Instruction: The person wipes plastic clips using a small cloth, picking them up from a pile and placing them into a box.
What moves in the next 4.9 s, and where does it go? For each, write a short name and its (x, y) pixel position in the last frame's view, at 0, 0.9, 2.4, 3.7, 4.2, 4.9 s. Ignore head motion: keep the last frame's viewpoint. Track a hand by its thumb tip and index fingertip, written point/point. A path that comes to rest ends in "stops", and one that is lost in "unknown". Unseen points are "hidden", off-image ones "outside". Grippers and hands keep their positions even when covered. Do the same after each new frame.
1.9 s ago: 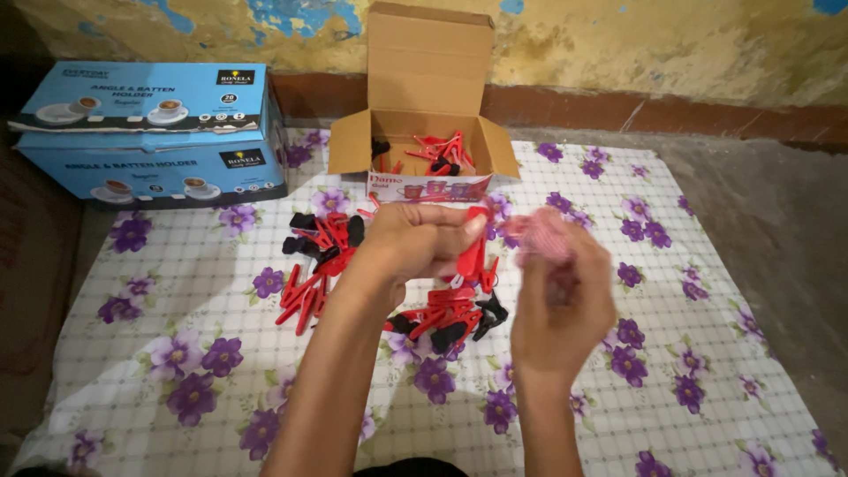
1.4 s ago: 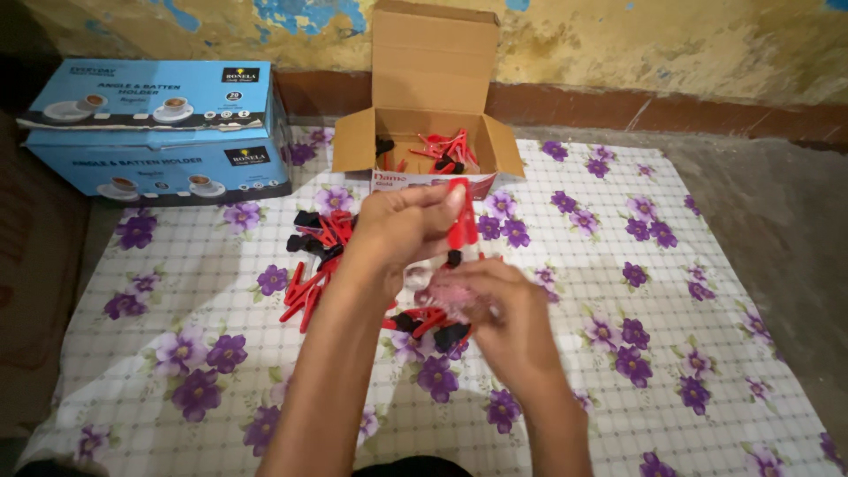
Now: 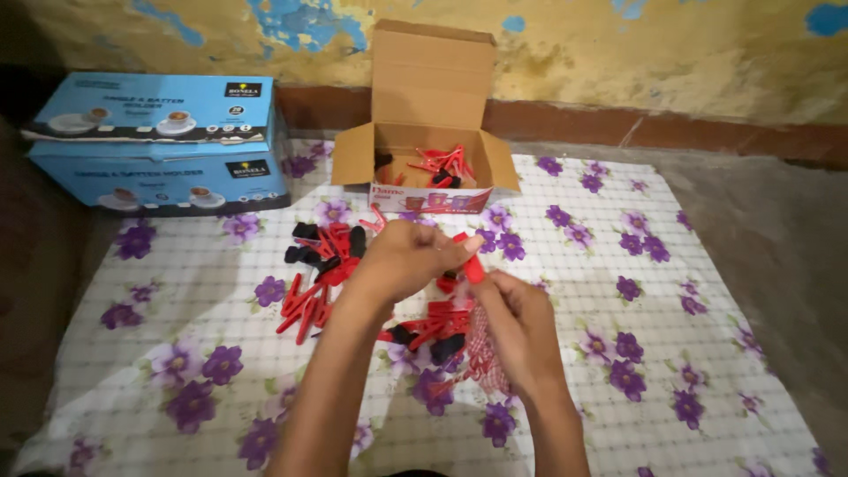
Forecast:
red and white checked cloth: (482, 352) (489, 206) (488, 258) (476, 290) (505, 280) (479, 298)
red plastic clip: (469, 260) (432, 148) stops
red plastic clip: hidden hidden (433, 266) (458, 242) (462, 304) (454, 296)
left hand: (477, 243)/(460, 261) (390, 235)/(377, 261) (436, 229)/(434, 235) (439, 234)/(433, 256) (451, 285)/(454, 289) (448, 275)/(450, 278)
right hand: (472, 285)/(462, 294) (473, 115)/(497, 161) (513, 264)/(522, 260) (454, 290)/(456, 267) (489, 273)/(493, 259) (463, 293)/(464, 280)

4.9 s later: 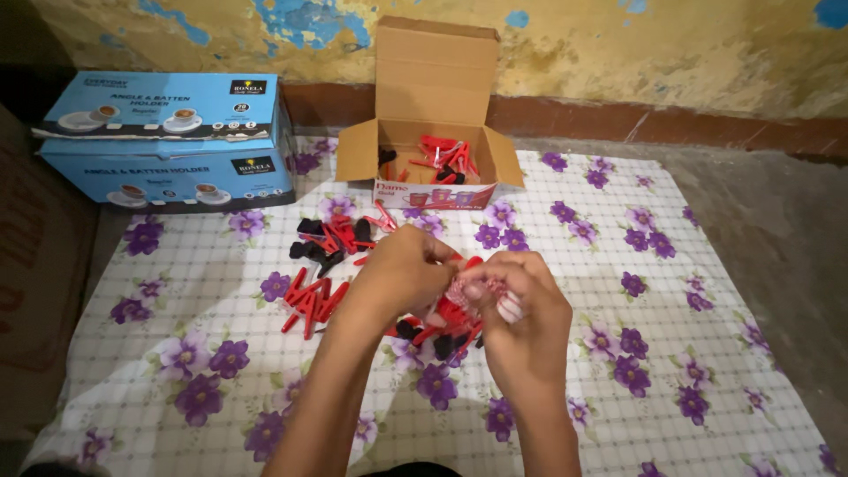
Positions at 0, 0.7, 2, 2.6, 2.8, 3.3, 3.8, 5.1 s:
red and white checked cloth: (485, 293) (475, 295) (503, 290) (504, 301) (494, 303) (488, 287) (485, 283) (463, 307)
red plastic clip: (458, 291) (450, 249) (412, 396) (412, 396) (412, 396) (444, 342) (455, 256) (453, 247)
left hand: (454, 270)/(455, 273) (440, 240)/(439, 259) (479, 215)/(471, 254) (413, 337)/(393, 346) (425, 379)/(387, 367) (442, 344)/(415, 342) (450, 234)/(466, 247) (437, 225)/(450, 240)
right hand: (468, 288)/(470, 274) (455, 292)/(453, 283) (477, 276)/(486, 270) (483, 280)/(491, 279) (475, 285)/(487, 285) (474, 293)/(490, 271) (463, 279)/(466, 260) (455, 312)/(445, 299)

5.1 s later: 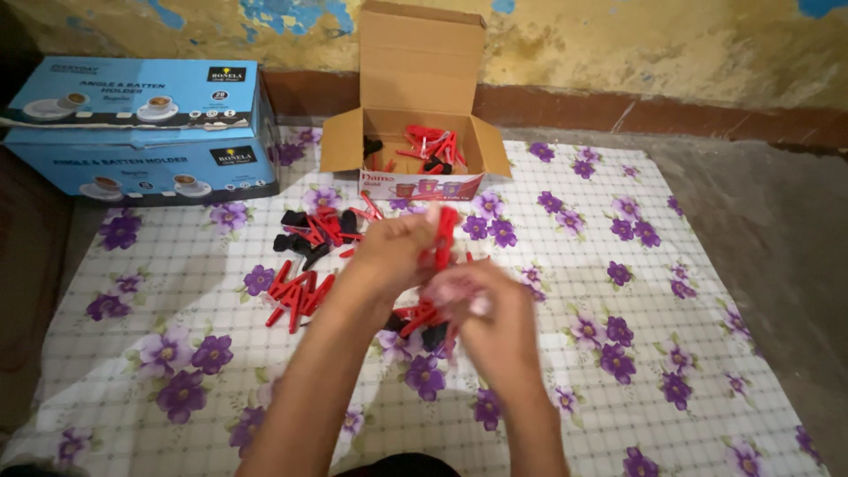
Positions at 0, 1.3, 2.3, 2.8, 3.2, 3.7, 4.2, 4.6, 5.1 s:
red and white checked cloth: (454, 297) (486, 279) (499, 269) (484, 278) (442, 319) (466, 283) (519, 267) (494, 261) (502, 267)
red plastic clip: (444, 237) hidden (464, 247) (450, 242) (420, 227) (452, 239) (486, 308) (458, 279) (463, 282)
left hand: (427, 215)/(440, 230) (464, 236)/(465, 265) (475, 245)/(464, 241) (447, 220)/(444, 233) (400, 206)/(415, 198) (440, 216)/(449, 254) (489, 294)/(491, 306) (467, 247)/(482, 265) (466, 244)/(481, 257)
right hand: (446, 302)/(436, 289) (459, 273)/(469, 261) (486, 247)/(485, 235) (470, 255)/(470, 247) (439, 317)/(430, 302) (442, 288)/(446, 265) (515, 265)/(521, 247) (471, 264)/(481, 239) (486, 255)/(494, 238)

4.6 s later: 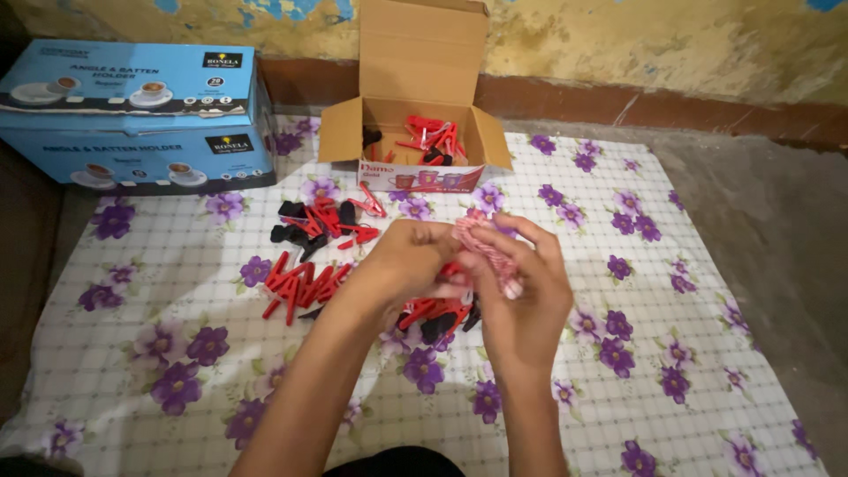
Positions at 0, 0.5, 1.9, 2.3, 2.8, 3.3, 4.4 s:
red and white checked cloth: (490, 252) (498, 259) (489, 274) (527, 264) (488, 273) (520, 264) (491, 275)
red plastic clip: (453, 270) (458, 273) (452, 255) (486, 289) (463, 243) (470, 273) (462, 247)
left hand: (463, 238)/(477, 256) (462, 235)/(476, 248) (450, 232)/(459, 254) (493, 267)/(487, 292) (453, 238)/(470, 258) (471, 249)/(484, 268) (456, 228)/(470, 254)
right hand: (467, 255)/(478, 229) (482, 246)/(490, 228) (465, 263)/(476, 254) (517, 244)/(523, 241) (463, 263)/(466, 255) (501, 245)/(507, 239) (462, 267)/(470, 253)

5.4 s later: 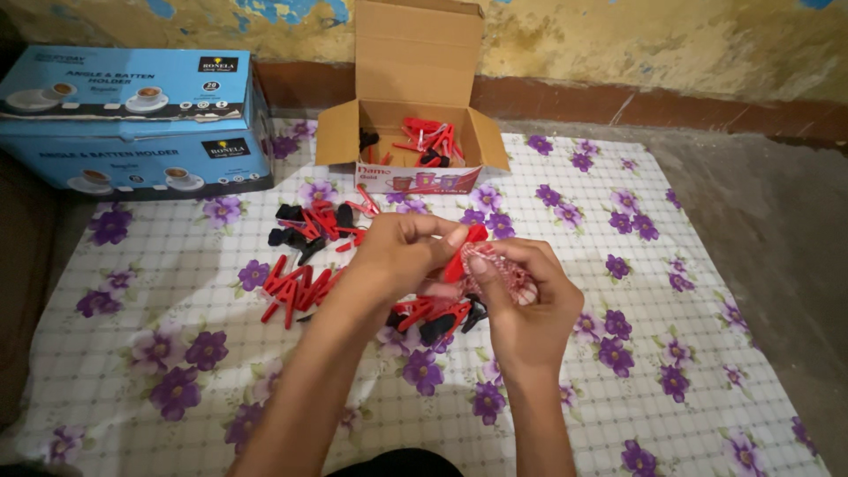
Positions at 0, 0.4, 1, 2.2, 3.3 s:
red and white checked cloth: (501, 273) (508, 274) (512, 272) (524, 269) (496, 272)
red plastic clip: (464, 253) (468, 255) (468, 258) (482, 284) (458, 251)
left hand: (459, 231)/(467, 239) (470, 239)/(477, 251) (464, 240)/(474, 254) (482, 281)/(483, 269) (457, 242)/(464, 241)
right hand: (477, 261)/(486, 252) (493, 255)/(498, 246) (505, 247)/(508, 241) (513, 252)/(517, 248) (475, 260)/(487, 249)

